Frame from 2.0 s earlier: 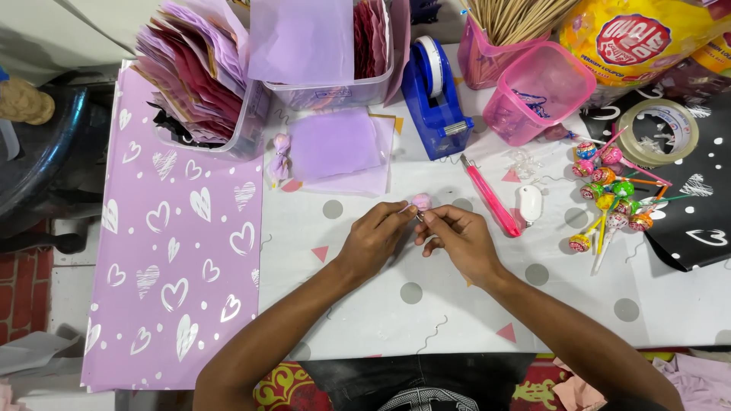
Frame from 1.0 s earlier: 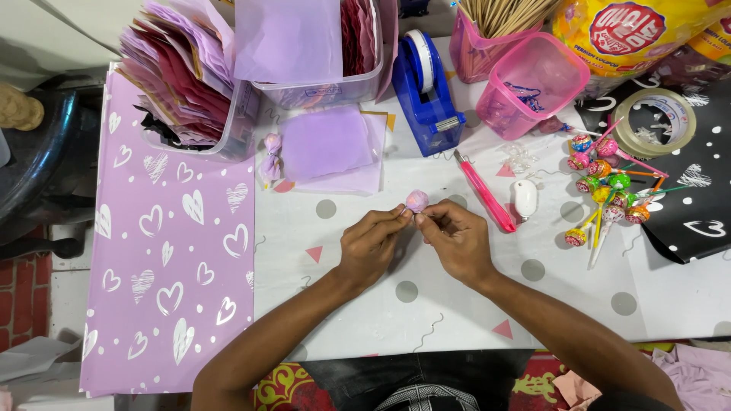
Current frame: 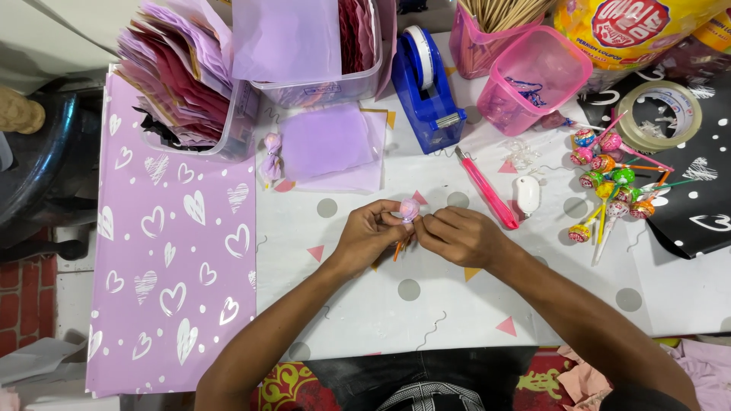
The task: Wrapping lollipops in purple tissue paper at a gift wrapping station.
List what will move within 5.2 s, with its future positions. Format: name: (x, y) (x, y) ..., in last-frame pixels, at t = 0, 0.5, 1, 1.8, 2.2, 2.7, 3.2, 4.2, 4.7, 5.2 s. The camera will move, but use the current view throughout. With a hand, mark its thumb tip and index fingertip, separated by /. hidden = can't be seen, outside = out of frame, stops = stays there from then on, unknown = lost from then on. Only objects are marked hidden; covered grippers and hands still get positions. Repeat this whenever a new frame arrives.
left hand: (417, 227)/(412, 209) (406, 218)/(401, 192) (407, 222)/(404, 196) (410, 228)/(409, 204) (407, 224)/(406, 203) (404, 218)/(401, 193) (411, 223)/(408, 202) (403, 219)/(401, 195) (412, 226)/(409, 203) (406, 220)/(399, 197)
right hand: (417, 221)/(419, 227) (428, 207)/(419, 200) (413, 226)/(416, 219) (422, 217)/(418, 218) (414, 214)/(410, 217) (416, 216)/(413, 216) (417, 212)/(416, 214) (416, 216)/(410, 215) (417, 214)/(415, 218) (414, 208)/(412, 195)

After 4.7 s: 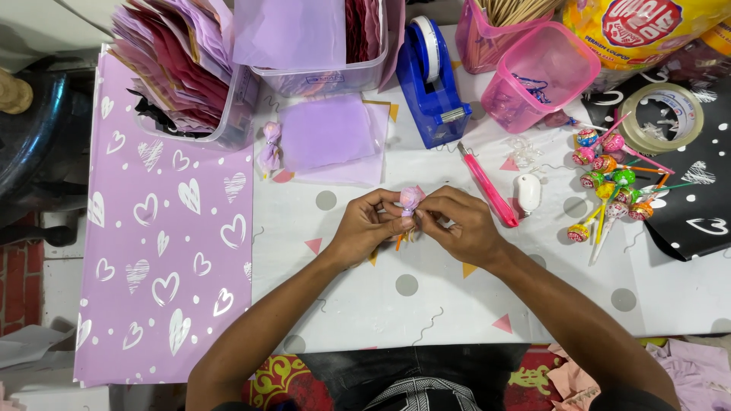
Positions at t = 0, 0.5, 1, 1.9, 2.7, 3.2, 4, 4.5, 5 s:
purple tissue-wrapped lollipop with orange stick: (409, 204) (399, 200) (404, 204) (404, 201) (403, 205) (405, 213) (405, 224) (411, 223) (403, 203)
left hand: (414, 222)/(411, 198) (408, 216)/(401, 192) (407, 214)/(402, 190) (408, 214)/(403, 190) (406, 216)/(406, 198) (407, 224)/(410, 200) (409, 232)/(398, 208) (406, 219)/(404, 207) (401, 209)/(402, 186)
right hand: (420, 209)/(418, 214) (417, 204)/(416, 191) (416, 210)/(414, 209) (422, 210)/(417, 205) (412, 213)/(412, 211) (406, 225)/(410, 181) (410, 227)/(397, 215) (418, 222)/(406, 214) (412, 210)/(414, 189)

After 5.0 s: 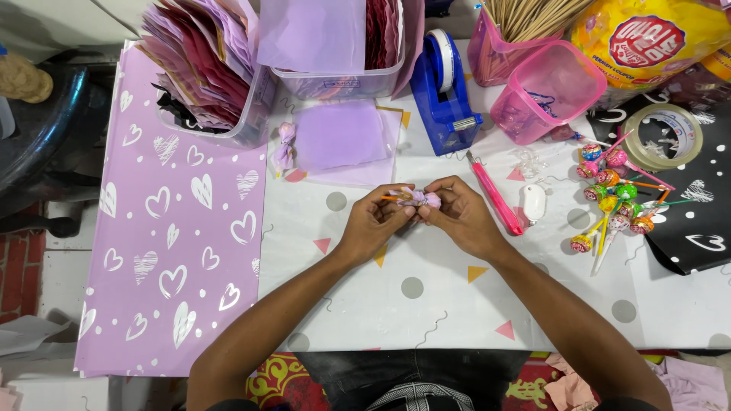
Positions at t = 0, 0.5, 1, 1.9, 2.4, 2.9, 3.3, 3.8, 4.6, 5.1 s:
purple tissue-wrapped lollipop with orange stick: (420, 199) (407, 204) (284, 144) (273, 148) stops
square purple tissue sheet: (342, 136) (342, 136) (342, 136) (342, 136) (342, 136) (336, 136) (337, 132) (352, 154) (402, 200) (412, 205)
left hand: (412, 210)/(413, 187) (413, 210)/(409, 206) (298, 139)/(285, 140) (262, 141)/(256, 145) (308, 145)/(305, 144) (330, 159)/(330, 159) (308, 143)/(309, 160) (324, 161)/(327, 152) (372, 180)/(370, 170) (367, 173)/(371, 179)
right hand: (422, 212)/(424, 191) (418, 218)/(416, 201) (426, 214)/(415, 208) (421, 219)/(414, 213) (422, 215)/(413, 215) (419, 217)/(413, 217) (419, 219)/(412, 217) (423, 216)/(418, 186) (439, 210)/(442, 211) (445, 207)/(447, 208)

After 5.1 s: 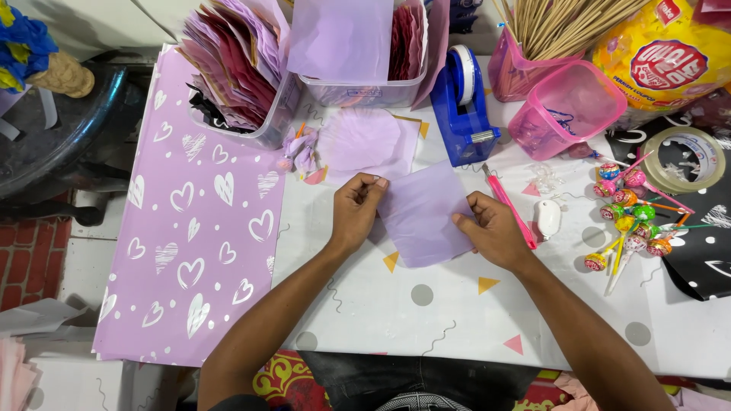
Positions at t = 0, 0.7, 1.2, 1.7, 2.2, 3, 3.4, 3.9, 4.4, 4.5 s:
square purple tissue sheet: (425, 213) (427, 208) (409, 178) (339, 43) (339, 47) (333, 35) stops
round pale lilac tissue sheet: (360, 139) (360, 139) (360, 139) (360, 139) (360, 139) (360, 139) (370, 143) (378, 147) (384, 149) (384, 149)
left hand: (382, 180)/(386, 186) (391, 187)/(394, 185) (391, 186)/(383, 186) (331, 80)/(338, 76) (373, 100)/(349, 73) (372, 123)/(370, 100) (373, 175)/(374, 153) (375, 178)/(377, 166) (397, 191)/(392, 170) (398, 194)/(394, 172)
right hand: (457, 218)/(459, 218) (460, 211)/(462, 213) (462, 201)/(458, 200) (462, 203)/(453, 204) (458, 205)/(452, 208) (455, 207)/(449, 209) (454, 207)/(446, 217) (521, 183)/(520, 196) (583, 194)/(604, 187) (583, 194)/(601, 183)

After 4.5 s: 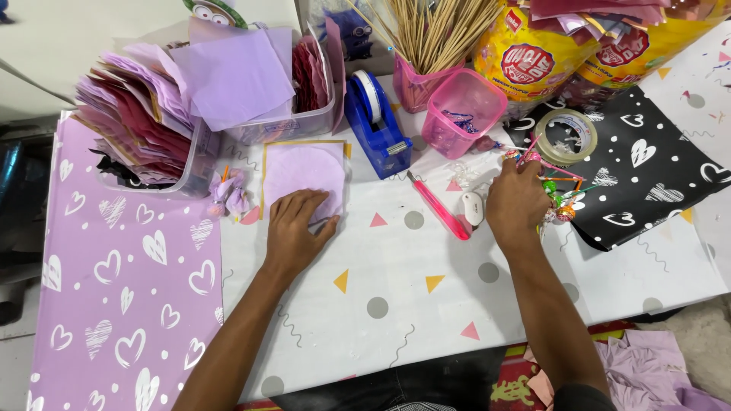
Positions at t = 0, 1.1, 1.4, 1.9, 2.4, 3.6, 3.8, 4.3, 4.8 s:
pink lollipop with pink stick: hidden (399, 225) (378, 228) (342, 217) (328, 215) (360, 242) stops
pink utility knife: (440, 208) (440, 208) (440, 208) (423, 199) (404, 220) (392, 242) stops
left hand: (335, 216)/(326, 196) (377, 248)/(374, 225) (372, 244)/(374, 237) (343, 228)/(358, 232) (350, 228)/(345, 225) (369, 243)/(372, 247) (365, 239)/(372, 244) (365, 238)/(370, 246) (363, 237)/(374, 240)
right hand: (498, 182)/(509, 169) (397, 223)/(391, 217) (392, 221)/(375, 218) (422, 199)/(424, 192) (395, 217)/(395, 213) (378, 238)/(375, 233) (377, 239)/(374, 232) (373, 239)/(372, 230) (371, 239)/(369, 227)

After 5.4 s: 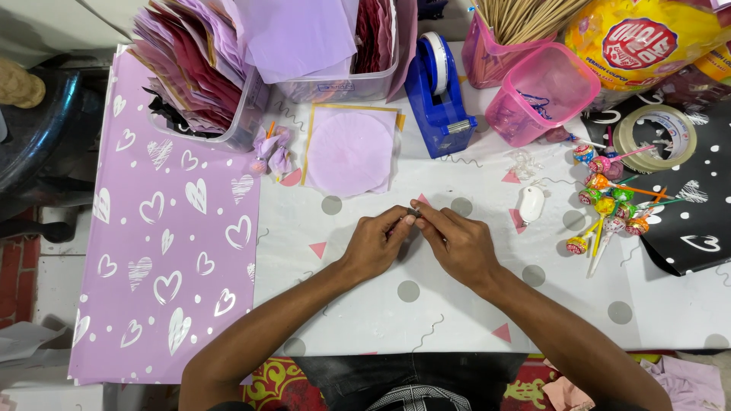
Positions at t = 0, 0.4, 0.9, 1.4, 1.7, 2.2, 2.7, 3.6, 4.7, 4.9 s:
pink utility knife: (436, 227) (440, 226) (437, 229) (436, 229) (436, 230) (435, 229) (434, 230) (436, 230) (456, 232) (457, 225)
right hand: (419, 220)/(413, 207) (425, 214)/(421, 203) (419, 221)/(418, 209) (420, 220)/(413, 206) (418, 221)/(413, 206) (420, 221)/(415, 202) (421, 220)/(415, 201) (424, 218)/(417, 198) (433, 220)/(426, 225) (433, 216)/(430, 221)

